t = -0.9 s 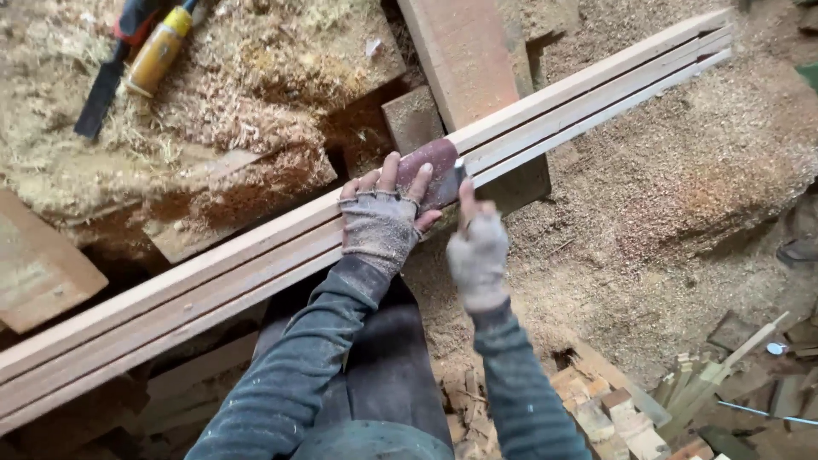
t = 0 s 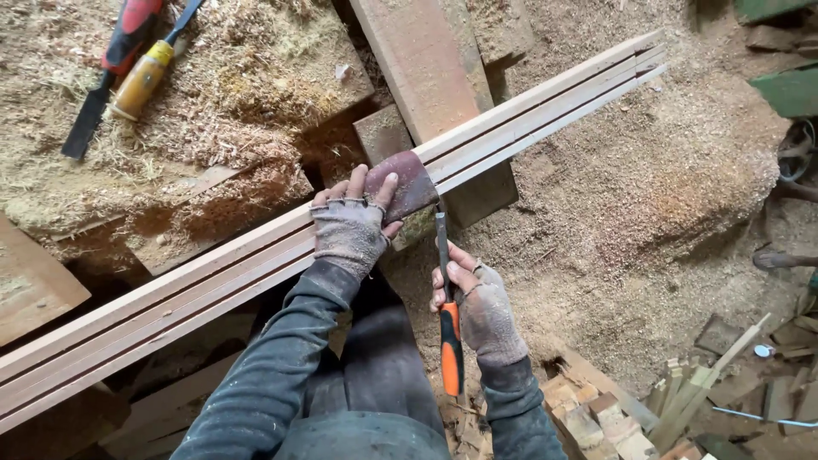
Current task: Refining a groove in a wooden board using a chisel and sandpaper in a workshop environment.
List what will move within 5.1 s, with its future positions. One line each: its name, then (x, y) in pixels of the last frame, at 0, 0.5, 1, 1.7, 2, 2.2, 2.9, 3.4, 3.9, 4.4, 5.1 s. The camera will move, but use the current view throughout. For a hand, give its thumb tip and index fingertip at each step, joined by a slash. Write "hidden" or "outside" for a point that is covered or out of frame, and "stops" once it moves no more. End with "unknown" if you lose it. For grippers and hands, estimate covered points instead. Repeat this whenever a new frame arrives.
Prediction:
chisel with orange and black handle: (449, 307) (436, 255) (440, 242) (466, 224) (455, 298) (448, 302) (428, 259) (425, 271) (430, 275) (425, 255) (452, 229)
right hand: (448, 264)/(439, 239) (429, 241)/(424, 205) (435, 237)/(432, 200) (467, 204)/(475, 177) (464, 264)/(458, 234) (455, 267)/(446, 238) (427, 243)/(424, 209) (426, 250)/(426, 216) (428, 255)/(429, 229) (422, 233)/(423, 212) (455, 212)/(465, 187)

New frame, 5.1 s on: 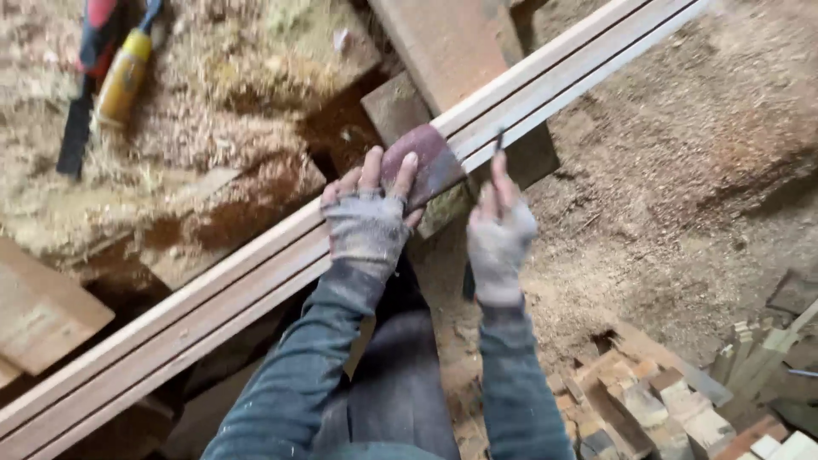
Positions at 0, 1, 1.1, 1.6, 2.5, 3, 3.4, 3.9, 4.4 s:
chisel with orange and black handle: (484, 215) (456, 263) (458, 252) (459, 238) (468, 295) (477, 258) (474, 258) (508, 244) (516, 233)
right hand: (487, 195)/(495, 164) (453, 233)/(457, 201) (450, 228)/(450, 198) (452, 230)/(450, 196) (476, 275)/(453, 257) (466, 250)/(468, 214) (464, 245)/(464, 215) (479, 222)/(462, 184) (472, 229)/(457, 177)

